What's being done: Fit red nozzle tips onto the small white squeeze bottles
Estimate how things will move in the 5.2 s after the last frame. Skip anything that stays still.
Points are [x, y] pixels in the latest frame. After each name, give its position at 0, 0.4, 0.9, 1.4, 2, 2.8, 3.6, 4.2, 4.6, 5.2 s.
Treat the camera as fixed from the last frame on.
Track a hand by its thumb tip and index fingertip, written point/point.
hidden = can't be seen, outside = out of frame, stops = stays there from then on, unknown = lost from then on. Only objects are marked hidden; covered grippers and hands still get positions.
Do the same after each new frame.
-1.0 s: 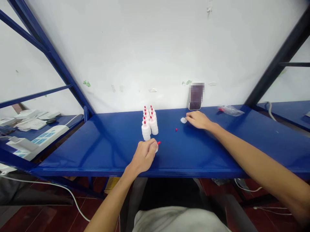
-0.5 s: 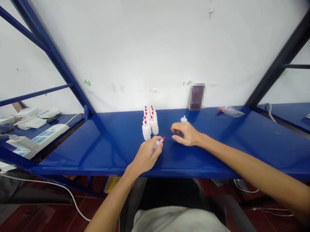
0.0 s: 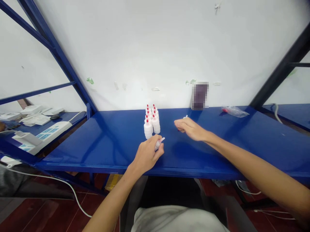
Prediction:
white nozzle cap: [159, 142] [161, 144] [164, 136] [186, 116] [186, 117] [186, 117] [186, 117] hidden hidden hidden
white nozzle cap: hidden hidden hidden hidden [160, 143] [162, 145] [187, 112] [186, 116] stops
small red nozzle tip: [174, 132] [179, 129] [180, 129] [181, 129] hidden hidden hidden hidden hidden hidden
small red nozzle tip: hidden hidden [161, 141] [160, 140] [164, 141] [181, 129] [181, 129] hidden hidden hidden
small red nozzle tip: hidden hidden hidden hidden hidden hidden [162, 143] [166, 139] [173, 135] [181, 129]
left hand: [162, 145]/[163, 143] [166, 146]/[164, 145] [166, 144]/[164, 139] [158, 141]/[160, 149] [166, 144]/[165, 148] [169, 147]/[168, 143] [166, 143]/[163, 150] [168, 146]/[165, 144] [165, 145]/[167, 141] [169, 148]/[169, 146]
right hand: [175, 125]/[182, 131] [181, 128]/[184, 130] [167, 132]/[172, 135] [185, 113]/[189, 116] [165, 142]/[170, 143] [183, 128]/[185, 130] [188, 111]/[191, 115] [168, 133]/[175, 135] [170, 127]/[178, 135] [184, 132]/[186, 132]

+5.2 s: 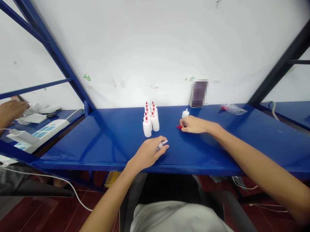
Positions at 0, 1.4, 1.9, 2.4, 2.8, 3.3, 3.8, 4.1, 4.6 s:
stack of white nozzle caps: [161, 144] [160, 145] [157, 146] [159, 146] [159, 146] [171, 119] [186, 112] stops
stack of white nozzle caps with red tips: [147, 128] [147, 128] [147, 128] [147, 128] [147, 128] [147, 128] [148, 128] [149, 134] [154, 140]
white nozzle cap: [162, 144] [186, 110] [186, 111] [186, 111] [186, 111] hidden hidden hidden hidden
small red nozzle tip: hidden [165, 141] [163, 142] [175, 133] [183, 126] [183, 128] [183, 128] hidden hidden
small red nozzle tip: hidden hidden hidden hidden hidden hidden [146, 118] [149, 125] [152, 131]
left hand: [168, 146]/[168, 143] [166, 143]/[167, 147] [165, 146]/[161, 149] [167, 144]/[162, 149] [166, 145]/[163, 149] [155, 136]/[153, 139] [149, 123]/[146, 119] [152, 130]/[149, 128] [156, 139]/[154, 134]
right hand: [183, 130]/[185, 130] [189, 107]/[191, 109] [163, 144]/[169, 144] [182, 124]/[187, 127] [183, 127]/[186, 128] [175, 117]/[179, 123] [187, 106]/[191, 110] [189, 105]/[193, 109] [185, 106]/[187, 104]

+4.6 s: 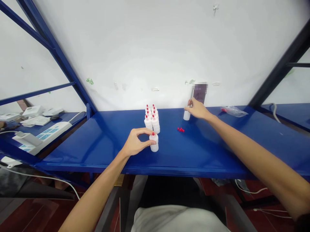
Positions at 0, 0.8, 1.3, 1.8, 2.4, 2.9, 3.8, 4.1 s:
stack of white nozzle caps: [187, 114] [193, 113] stops
stack of white nozzle caps with red tips: [154, 142] [157, 141] [157, 146] [159, 142] [158, 142] [155, 141] [159, 146] [159, 146]
white nozzle cap: hidden hidden hidden [159, 141] [159, 141] [172, 121] [180, 118] [180, 118]
small red nozzle tip: [153, 133] [162, 135] [162, 142] [185, 126] [184, 124] hidden hidden hidden
small red nozzle tip: hidden hidden hidden hidden hidden [158, 136] [164, 141] hidden
left hand: [156, 142]/[154, 136] [161, 142]/[161, 140] [162, 147]/[161, 149] [162, 144]/[163, 139] [163, 144]/[163, 137] [161, 141]/[160, 137] [165, 147]/[164, 146] [164, 147]/[167, 142]
right hand: [186, 109]/[187, 106] [170, 129]/[158, 128] [162, 143]/[166, 145] [186, 127]/[186, 127] [184, 127]/[183, 128] [175, 122]/[177, 126] [163, 144]/[168, 145] [167, 132]/[175, 139]

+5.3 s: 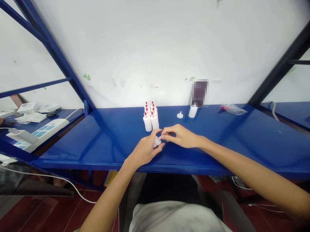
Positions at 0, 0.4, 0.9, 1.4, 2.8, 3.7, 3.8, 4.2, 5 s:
white nozzle cap: [158, 140] [182, 110] [181, 111] [179, 114] [179, 114] hidden hidden hidden hidden
white nozzle cap: hidden hidden hidden hidden [153, 140] [181, 111] stops
small red nozzle tip: hidden [157, 139] [158, 138] hidden [183, 127] [184, 128] hidden hidden hidden
small red nozzle tip: hidden hidden hidden hidden hidden [160, 135] [160, 136] [160, 135] [186, 127]
left hand: [164, 144]/[163, 132] [162, 139]/[154, 148] [156, 142]/[156, 148] [158, 143]/[157, 147] [155, 142]/[156, 145] [162, 140]/[164, 137] [161, 140]/[164, 138] [161, 141]/[159, 143] [162, 143]/[162, 143]
right hand: [163, 136]/[163, 140] [183, 107]/[186, 111] [171, 116]/[174, 118] [159, 139]/[165, 144] [183, 128]/[186, 129] [182, 106]/[184, 106] [182, 107]/[184, 108] [168, 121]/[170, 120] [187, 128]/[191, 130]

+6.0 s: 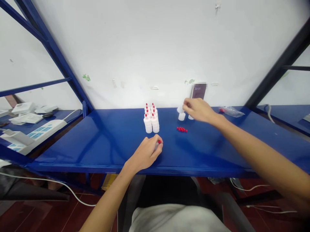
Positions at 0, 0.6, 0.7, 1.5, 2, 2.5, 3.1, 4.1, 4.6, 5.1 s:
stack of white nozzle caps with red tips: [157, 144] [156, 145] [157, 144] [158, 144] [160, 144] [180, 110] [182, 113] [185, 116] stops
stack of white nozzle caps with red tips: [148, 125] [148, 125] [148, 125] [148, 125] [148, 125] [148, 125] [148, 125] [151, 133] [159, 142] [161, 147]
small red nozzle tip: [159, 141] [160, 139] [162, 140] [188, 131] hidden hidden hidden hidden hidden hidden
small red nozzle tip: hidden hidden hidden hidden hidden hidden [147, 115] [155, 128] [166, 138] [179, 134]
left hand: [162, 144]/[163, 145] [161, 142]/[162, 146] [163, 143]/[163, 145] [162, 145]/[164, 140] [167, 148]/[165, 140] [143, 125]/[144, 135] [148, 118]/[147, 119] [157, 131]/[157, 133] [163, 141]/[163, 147] [166, 146]/[167, 146]
right hand: [183, 108]/[183, 111] [177, 113]/[180, 116] [168, 130]/[171, 131] [190, 131]/[195, 133] [177, 135]/[183, 136] [182, 109]/[185, 114] [183, 106]/[187, 107] [178, 109]/[183, 113] [164, 144]/[168, 145] [190, 131]/[194, 133]

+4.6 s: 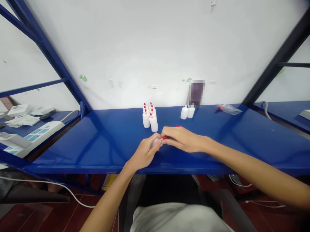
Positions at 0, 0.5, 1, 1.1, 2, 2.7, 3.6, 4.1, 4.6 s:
stack of white nozzle caps with red tips: [157, 142] [159, 147] [160, 145] [159, 144] [164, 147] [158, 144] [161, 147] [159, 146] [162, 146]
white nozzle cap: hidden [161, 145] [161, 143] [161, 143] [166, 146] [185, 119] [191, 119] stops
small red nozzle tip: [164, 137] [177, 133] [186, 130] [184, 129] hidden hidden hidden hidden hidden
small red nozzle tip: hidden hidden hidden hidden hidden [163, 139] [175, 132] [181, 129] hidden
left hand: [162, 141]/[162, 146] [165, 145]/[166, 146] [165, 144]/[166, 145] [165, 144]/[166, 144] [170, 152]/[169, 137] [165, 142]/[161, 147] [165, 147]/[164, 150] [168, 147]/[164, 143] [170, 150]/[170, 139]
right hand: [163, 144]/[166, 144] [188, 129]/[192, 132] [185, 132]/[187, 133] [183, 131]/[185, 132] [172, 146]/[175, 148] [187, 119]/[189, 122] [165, 144]/[169, 148] [183, 131]/[187, 132] [169, 143]/[173, 145]

